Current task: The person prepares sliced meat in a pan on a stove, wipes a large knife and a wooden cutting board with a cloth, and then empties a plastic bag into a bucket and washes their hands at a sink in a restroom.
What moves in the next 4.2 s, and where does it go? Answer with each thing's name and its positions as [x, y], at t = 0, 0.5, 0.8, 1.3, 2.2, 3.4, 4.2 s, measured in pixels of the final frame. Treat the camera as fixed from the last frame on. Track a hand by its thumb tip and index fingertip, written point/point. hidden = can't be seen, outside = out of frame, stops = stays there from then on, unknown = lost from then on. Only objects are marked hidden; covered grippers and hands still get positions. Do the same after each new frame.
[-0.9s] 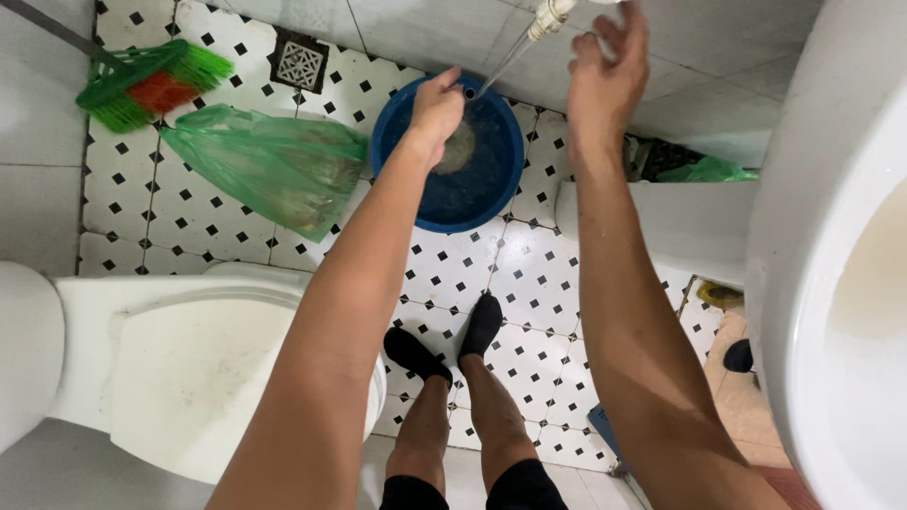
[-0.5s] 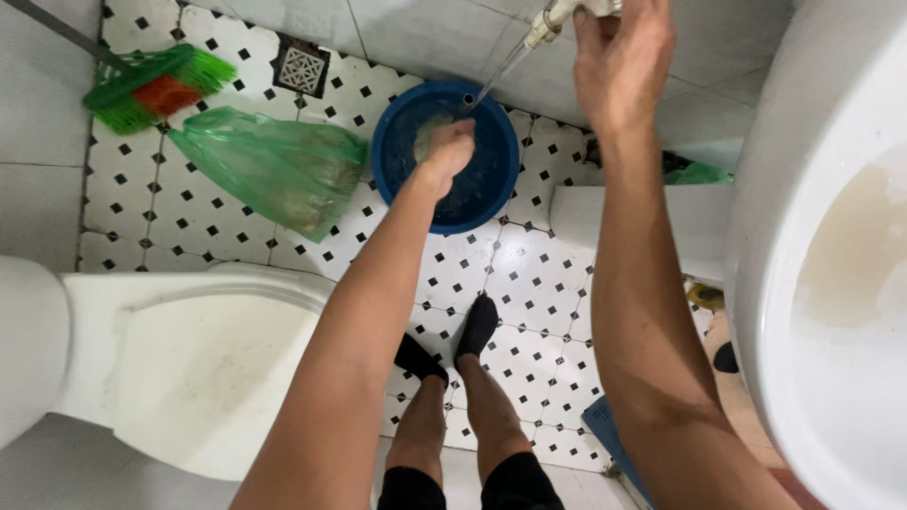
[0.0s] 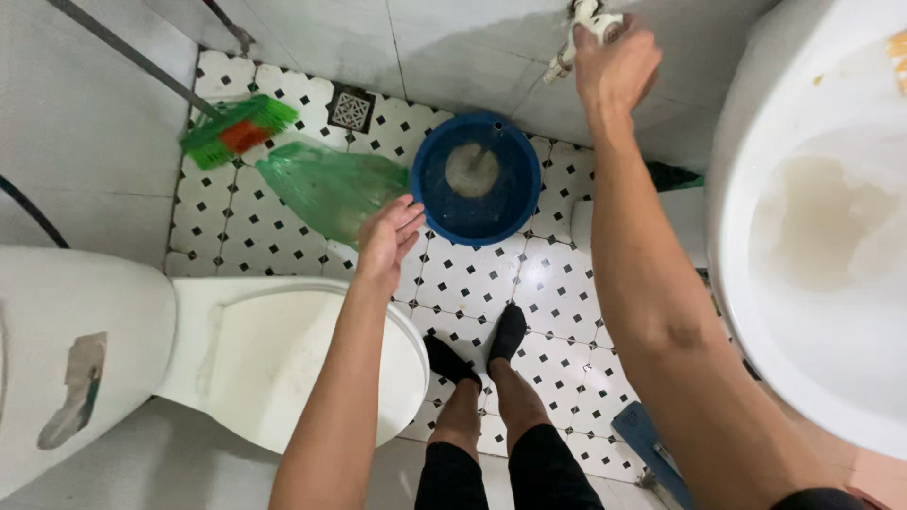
crumpled grey cloth: hidden outside outside outside outside outside [688, 239]
left hand: [401, 206]/[409, 198] [641, 188]/[638, 142] [878, 243]/[862, 204] [832, 269]/[808, 246] [846, 271]/[825, 257] [860, 231]/[838, 212] [842, 148]/[808, 92]
right hand: [582, 28]/[622, 16] [767, 107]/[759, 73] [876, 253]/[857, 232] [839, 246]/[815, 232] outside outside [743, 278]/[739, 232]

